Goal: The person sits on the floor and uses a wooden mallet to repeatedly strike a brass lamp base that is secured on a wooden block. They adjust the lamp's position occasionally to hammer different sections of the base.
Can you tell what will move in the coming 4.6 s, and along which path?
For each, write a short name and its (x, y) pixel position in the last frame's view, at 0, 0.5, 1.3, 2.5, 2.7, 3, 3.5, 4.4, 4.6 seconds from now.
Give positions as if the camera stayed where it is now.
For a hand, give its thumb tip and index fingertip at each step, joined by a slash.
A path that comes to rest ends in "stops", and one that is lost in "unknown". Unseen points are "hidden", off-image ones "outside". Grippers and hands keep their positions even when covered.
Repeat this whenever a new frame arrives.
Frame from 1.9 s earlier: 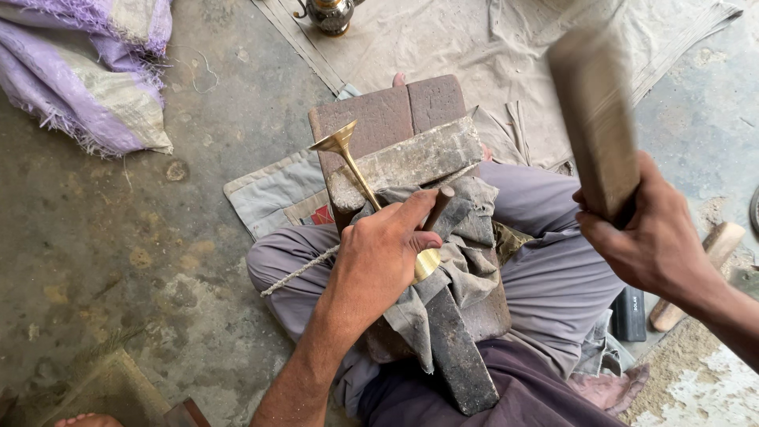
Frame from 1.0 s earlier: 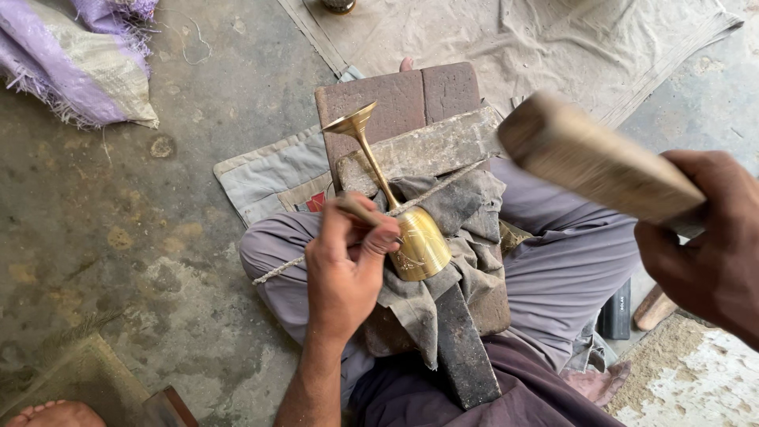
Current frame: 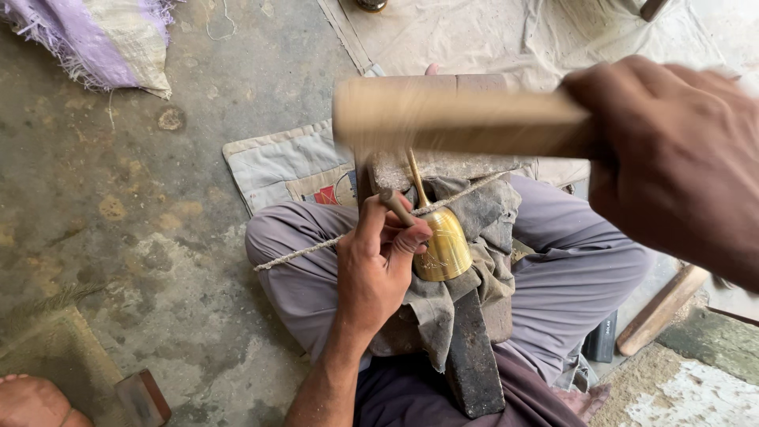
wooden mallet stick: (510, 121) (493, 146) (464, 170) (559, 206) (592, 155) (595, 141) (573, 155) (591, 119) (583, 138)
small metal chisel: (402, 213) (397, 221) (397, 240) (419, 210) (422, 205) (442, 194) (442, 190) (424, 214) (427, 221)
left hand: (427, 224)/(410, 211) (423, 230)/(401, 217) (422, 241)/(406, 236) (427, 237)/(399, 223) (446, 217)/(425, 190) (458, 213)/(438, 181) (457, 213)/(438, 179) (445, 227)/(422, 219) (446, 233)/(425, 222)
right hand: (595, 125)/(579, 86) (568, 118)/(538, 85) (566, 138)/(535, 96) (659, 203)/(644, 158) (660, 187)/(675, 137) (647, 180)/(655, 120) (601, 178)/(587, 147) (607, 190)/(623, 153) (622, 191)/(626, 154)

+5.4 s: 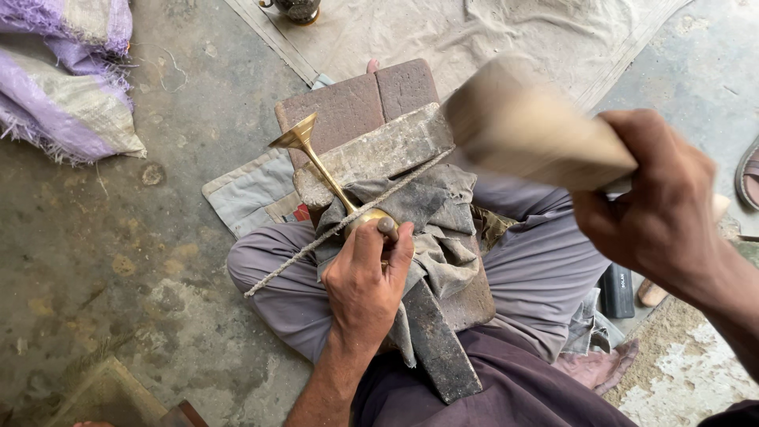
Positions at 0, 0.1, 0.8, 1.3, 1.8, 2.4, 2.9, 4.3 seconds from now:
wooden mallet stick: (557, 145) (537, 177) (579, 158) (554, 103) (529, 143) (538, 189) (556, 209) (462, 181)
small metal chisel: (388, 230) (389, 232) (357, 218) (384, 205) (403, 196) (425, 199) (420, 202) hidden
left hand: (410, 230)/(389, 230) (411, 229)/(390, 229) (382, 221)/(360, 211) (406, 220)/(383, 194) (420, 217)/(398, 180) (435, 227)/(424, 188) (422, 222)/(420, 194) (390, 239)/(372, 223)
right hand: (579, 165)/(597, 128) (585, 150)/(586, 142) (589, 180)/(604, 149) (567, 166)/(580, 122) (566, 180)/(554, 150) (576, 220)/(561, 192) (559, 251)/(566, 226) (560, 144)/(519, 110)

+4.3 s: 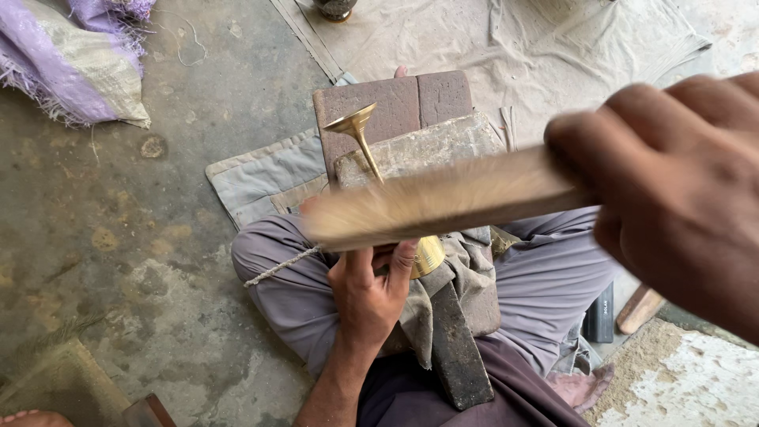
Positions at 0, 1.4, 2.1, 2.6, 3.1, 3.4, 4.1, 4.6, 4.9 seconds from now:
wooden mallet stick: (498, 190) (688, 154) (633, 144) (536, 169) (518, 152) (515, 172) (562, 197) (583, 242) (533, 280)
small metal chisel: hidden (468, 211) (431, 222) (373, 216) (385, 226) (400, 217) (433, 198) (480, 230) (486, 256)
left hand: (411, 240)/(392, 223) (462, 239)/(468, 192) (446, 248)/(435, 207) (400, 227)/(378, 214) (413, 232)/(385, 214) (417, 233)/(395, 213) (442, 229)/(433, 192) (454, 242)/(473, 226) (464, 247)/(477, 248)
right hand: (598, 166)/(567, 129) (617, 240)/(642, 194) (608, 203)/(646, 175) (631, 196)/(615, 143) (584, 172)/(597, 118) (590, 163)/(571, 128) (604, 219)/(587, 191) (539, 279)/(557, 263) (525, 292)/(547, 273)

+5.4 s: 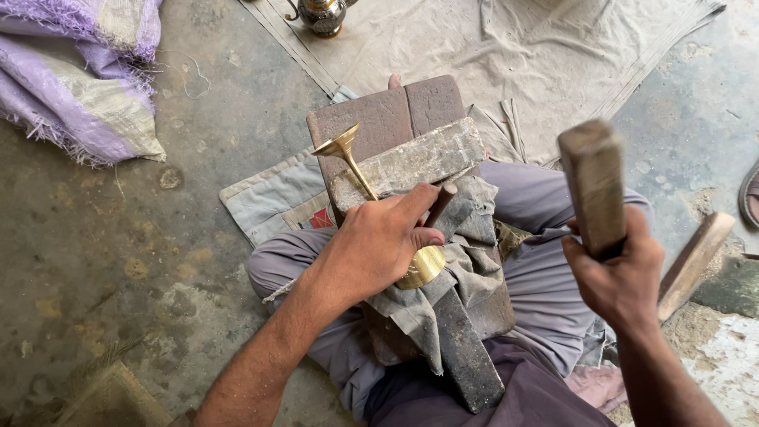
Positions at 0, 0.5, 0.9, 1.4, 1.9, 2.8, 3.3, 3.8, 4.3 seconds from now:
wooden mallet stick: (596, 199) (573, 216) (645, 185) (585, 173) (566, 172) (553, 126) (545, 132) (644, 170) (542, 151)
small metal chisel: (436, 209) (449, 210) (464, 212) (448, 208) (438, 209) (392, 232) (410, 226) (477, 229) (378, 255)
left hand: (441, 235)/(429, 204) (431, 227)/(442, 204) (457, 239)/(466, 203) (432, 225)/(438, 211) (419, 228)/(434, 202) (417, 244)/(402, 219) (434, 243)/(410, 213) (444, 241)/(473, 216) (407, 249)/(392, 248)
right hand: (570, 237)/(593, 217) (607, 242)/(605, 206) (585, 247)/(608, 214) (583, 216)/(596, 191) (615, 179)/(610, 160) (628, 149)/(618, 95) (605, 159)/(590, 105) (634, 184)/(656, 147) (624, 158)/(607, 106)

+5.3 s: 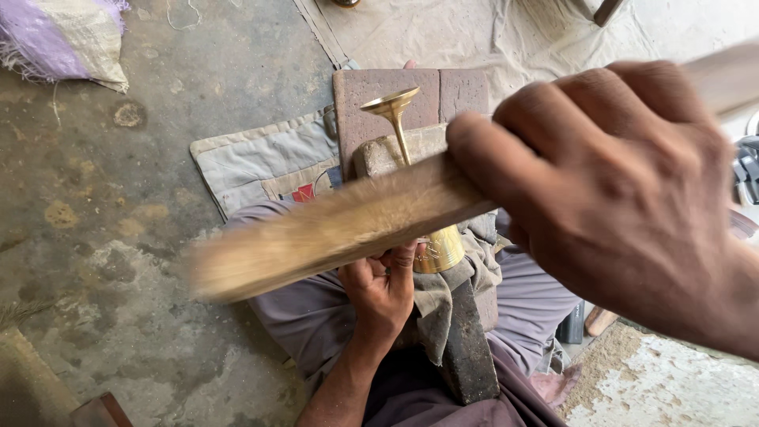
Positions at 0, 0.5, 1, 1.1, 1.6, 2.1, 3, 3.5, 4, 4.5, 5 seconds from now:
wooden mallet stick: (439, 196) (514, 185) (649, 210) (643, 244) (615, 284) (613, 201) (472, 157) (446, 190) (452, 194) (520, 152) (516, 140)
small metal chisel: hidden hidden (481, 225) (492, 235) (494, 259) (457, 228) (379, 217) (378, 229) (398, 225) (374, 208) (380, 210)
goblet-shaped brass lamp base: (407, 164) (407, 164) (407, 164) (407, 164) (407, 164) (407, 164) (407, 164) (415, 194) (436, 192) (473, 185) (473, 185)
left hand: (410, 243)/(398, 233) (425, 237)/(412, 221) (467, 247)/(485, 209) (465, 255)/(495, 224) (461, 252)/(490, 244) (435, 237)/(462, 210) (409, 226)/(390, 227) (400, 244)/(383, 227) (413, 242)/(393, 217) (405, 214)/(381, 207) (409, 211)/(390, 211)
right hand: (481, 149)/(465, 128) (608, 187)/(581, 146) (605, 271)/(663, 232) (597, 290)/(627, 264) (569, 278)/(583, 266) (604, 213)/(628, 187) (545, 155)/(539, 127) (431, 260)/(442, 211) (437, 257)/(438, 213) (517, 224)/(536, 177) (553, 108)/(550, 92)

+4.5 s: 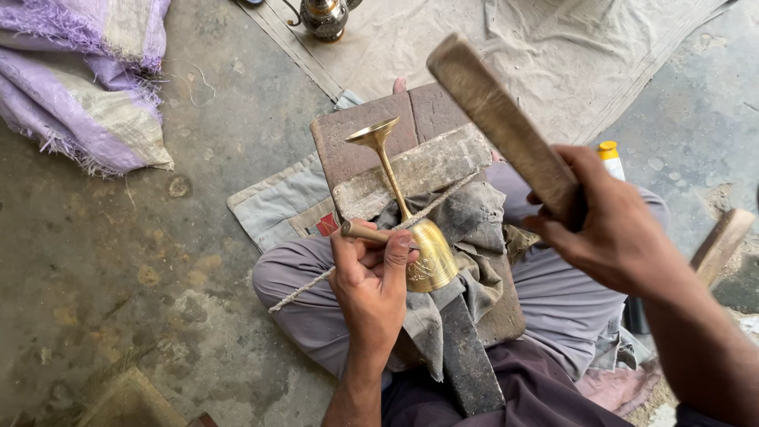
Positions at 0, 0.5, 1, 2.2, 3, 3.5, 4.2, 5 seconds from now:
wooden mallet stick: (519, 145) (479, 153) (477, 145) (541, 161) (587, 169) (577, 179) (591, 138) (545, 166)
small metal chisel: (374, 235) (379, 235) (382, 235) (417, 223) (427, 205) (439, 206) (437, 212) (410, 222)
left hand: (403, 235)/(382, 232) (406, 232)/(390, 234) (409, 234)/(390, 230) (440, 234)/(420, 220) (444, 227)/(428, 182) (449, 231)/(440, 191) (445, 233)/(442, 200) (433, 241)/(413, 220)
right hand: (529, 221)/(544, 167) (509, 113)/(501, 98) (534, 114)/(522, 95) (596, 152)/(584, 130) (626, 205)/(629, 166) (609, 205)/(611, 166) (593, 189)/(597, 150) (611, 164)/(594, 138)

